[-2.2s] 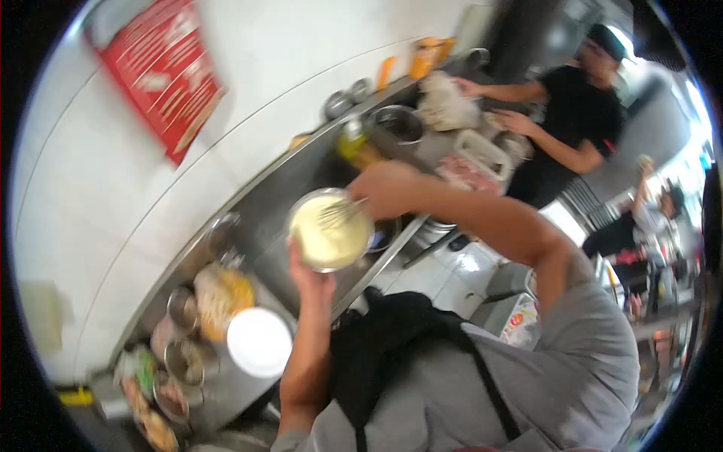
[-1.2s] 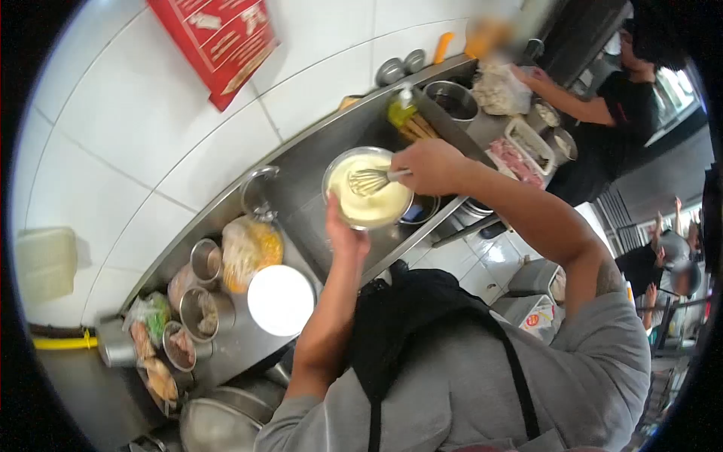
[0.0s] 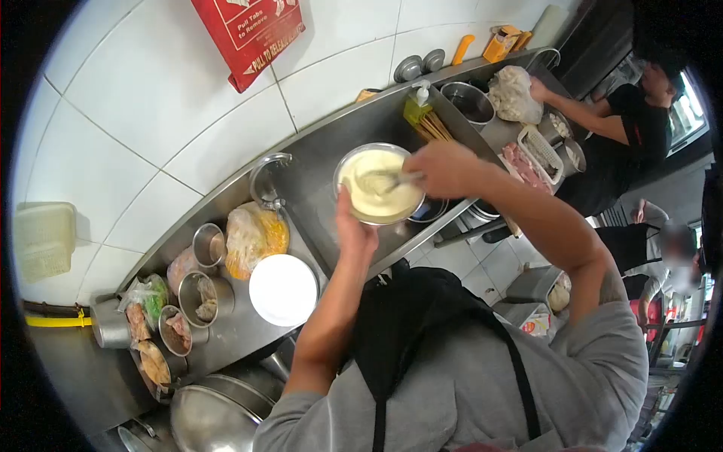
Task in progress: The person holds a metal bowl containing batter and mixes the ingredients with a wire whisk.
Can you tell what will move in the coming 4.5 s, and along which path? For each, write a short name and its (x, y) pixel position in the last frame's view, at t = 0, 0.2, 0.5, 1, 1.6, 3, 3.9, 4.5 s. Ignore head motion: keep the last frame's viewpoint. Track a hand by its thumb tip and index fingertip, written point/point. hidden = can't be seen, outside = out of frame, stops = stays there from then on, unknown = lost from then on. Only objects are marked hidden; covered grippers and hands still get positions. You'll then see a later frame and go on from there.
metal bowl of batter: (380, 183) (384, 188) (381, 187) (373, 184) (358, 194) (382, 184) (383, 179) (369, 183)
wire whisk: (399, 179) (407, 170) (400, 188) (396, 191) (396, 178) (403, 156) (430, 144) (386, 155)
left hand: (336, 191)/(357, 178) (341, 192)/(357, 180) (342, 189)/(362, 177) (332, 189)/(351, 178) (318, 195)/(336, 183) (340, 188)/(358, 177) (342, 185)/(361, 173) (329, 195)/(346, 178)
right hand: (422, 183)/(419, 177) (423, 172)/(418, 166) (423, 195)/(418, 189) (413, 202)/(410, 191) (406, 177)/(404, 168) (416, 146)/(418, 121) (444, 89)/(446, 110) (382, 113)/(393, 123)

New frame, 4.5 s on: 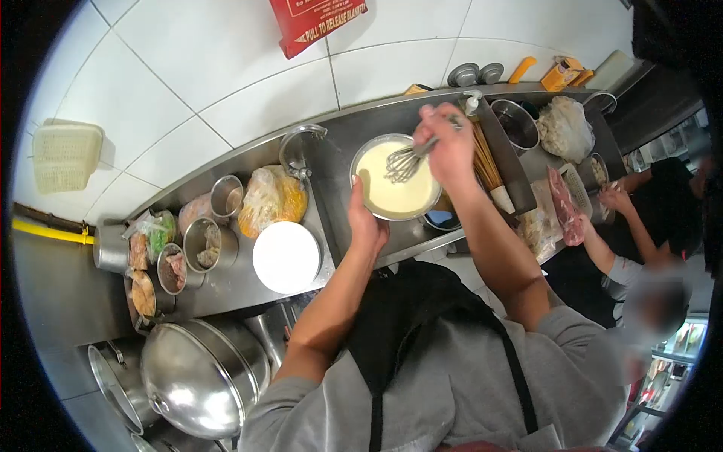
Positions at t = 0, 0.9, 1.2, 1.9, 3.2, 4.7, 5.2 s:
metal bowl of batter: (396, 176) (408, 162) (405, 155) (408, 163) (405, 174) (405, 183) (401, 177)
wire whisk: (418, 153) (486, 96) (427, 140) (420, 157) (429, 173) (444, 180) (428, 166)
left hand: (354, 177)/(375, 166) (369, 161)/(385, 154) (366, 156)/(381, 149) (367, 162)/(388, 152) (367, 170)/(384, 161) (362, 176)/(386, 167) (359, 171)/(379, 163)
right hand: (424, 111)/(433, 124) (571, 32)/(568, 61) (445, 78)/(444, 86) (437, 115)/(448, 131) (460, 159)/(453, 158) (456, 187)/(453, 182) (444, 178)/(439, 171)

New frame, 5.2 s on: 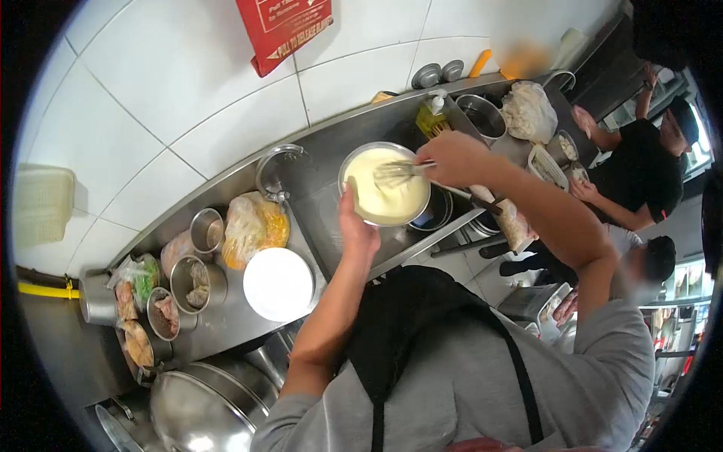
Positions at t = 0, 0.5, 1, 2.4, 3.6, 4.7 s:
metal bowl of batter: (384, 184) (379, 180) (382, 185) (386, 187) (362, 204) (369, 195)
wire whisk: (411, 169) (399, 171) (401, 183) (407, 171) (379, 178) (406, 173)
left hand: (342, 184)/(360, 174) (338, 186)/(356, 173) (345, 188)/(358, 177) (346, 191)/(362, 179) (327, 218)/(328, 203) (331, 209)/(330, 193)
right hand: (429, 178)/(422, 172) (415, 179)/(412, 170) (421, 190)/(414, 179) (425, 178)/(420, 168) (404, 170)/(388, 164) (423, 159)/(405, 153)

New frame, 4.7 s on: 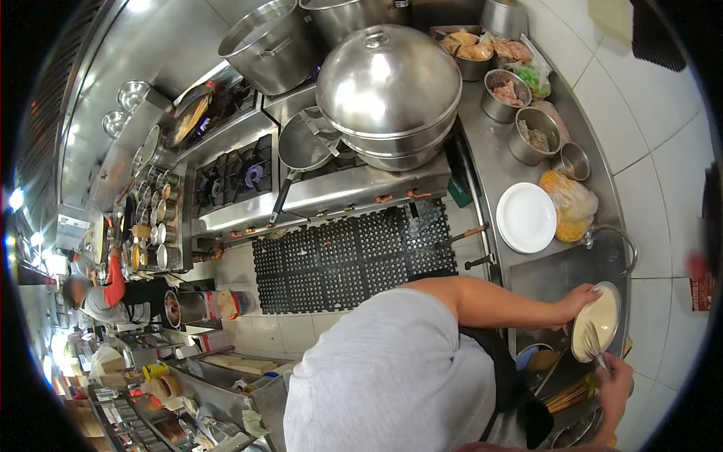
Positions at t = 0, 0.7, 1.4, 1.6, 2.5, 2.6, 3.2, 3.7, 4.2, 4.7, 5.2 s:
metal bowl of batter: (595, 322) (590, 329) (588, 327) (590, 331) (597, 323) (598, 324) (591, 330) (588, 337) (585, 339) (586, 338) (588, 333)
wire whisk: (599, 355) (591, 352) (585, 352) (595, 346) (609, 339) (605, 335) (598, 348) (602, 348) (606, 354) (609, 362) (613, 357)
left hand: (600, 290)/(601, 289) (596, 300)/(597, 313) (596, 300)/(594, 310) (597, 303)/(596, 313) (605, 293)/(602, 306) (605, 293)/(602, 307) (601, 293)/(598, 306) (601, 305)/(597, 323) (599, 306)/(595, 323) (599, 305)/(596, 322) (604, 300)/(600, 317)
right hand: (605, 370)/(611, 356) (589, 369)/(591, 360) (589, 365)/(588, 363) (585, 364)/(587, 358) (598, 348)/(604, 345) (597, 346)/(600, 344) (590, 359)/(593, 358) (630, 349)/(622, 358) (624, 344)/(611, 358) (628, 359)/(620, 366) (633, 348)/(625, 356)

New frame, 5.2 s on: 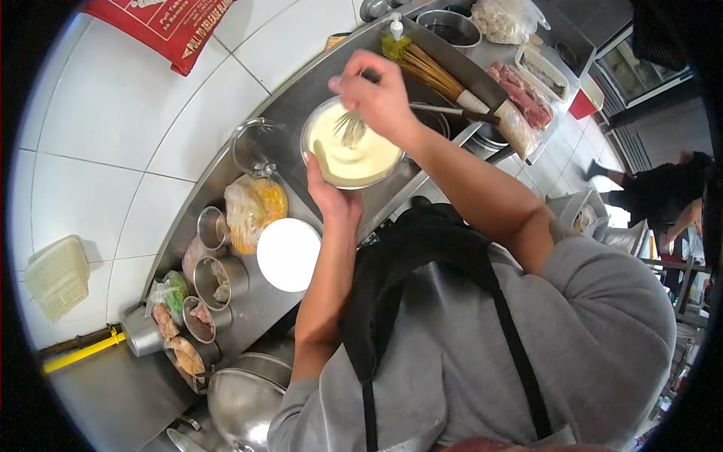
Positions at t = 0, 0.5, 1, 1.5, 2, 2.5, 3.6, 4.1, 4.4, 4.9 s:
metal bowl of batter: (352, 142) (349, 142) (348, 148) (335, 155) (338, 161) (342, 159) (316, 158) (321, 159) (330, 161) (322, 168)
wire whisk: (358, 110) (340, 128) (327, 159) (348, 133) (351, 136) (351, 136) (331, 80) (337, 130) (347, 139) (348, 157)
left hand: (306, 156)/(327, 134) (306, 154)/(327, 135) (311, 160)/(325, 146) (298, 169)/(308, 154) (300, 174)/(312, 161) (302, 175)/(314, 162) (282, 174)/(295, 158) (288, 175)/(298, 157) (296, 176)/(305, 157) (285, 183)/(298, 164)
right hand: (331, 83)/(347, 89) (318, 111)/(330, 109) (328, 118)/(327, 119) (363, 135)/(358, 127) (363, 133)/(361, 123) (367, 129)/(360, 122) (366, 62)/(337, 53) (361, 113)/(340, 108) (358, 139)/(341, 127) (364, 140)/(355, 138)

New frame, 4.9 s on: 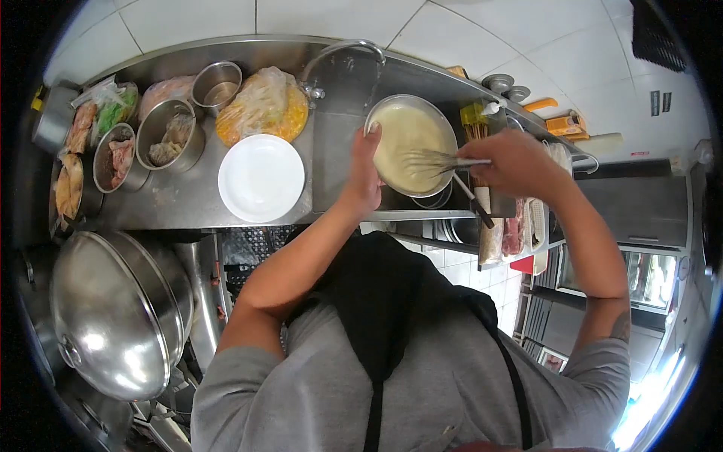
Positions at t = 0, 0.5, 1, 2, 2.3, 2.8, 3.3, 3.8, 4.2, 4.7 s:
metal bowl of batter: (411, 146) (410, 144) (407, 136) (408, 144) (415, 148) (418, 144) (418, 143) (415, 140) (423, 144) (427, 148)
wire whisk: (447, 163) (444, 168) (490, 139) (450, 161) (452, 145) (449, 138) (443, 147) (445, 149) (463, 125) (449, 129)
left hand: (377, 125)/(387, 121) (378, 122)/(387, 119) (369, 115)/(382, 116) (376, 123)/(384, 121) (380, 128)/(387, 125) (384, 127)/(390, 121) (383, 124)/(394, 121) (381, 120)/(394, 117) (387, 125)/(401, 123) (394, 123)/(405, 124)
right hand: (475, 167)/(466, 157) (465, 175)/(458, 166) (519, 153)/(509, 133) (465, 165)/(462, 154) (465, 158)/(462, 147) (464, 151)/(467, 144) (461, 159)/(459, 149) (462, 156)/(459, 148) (479, 131)/(475, 123) (470, 141)/(468, 139)

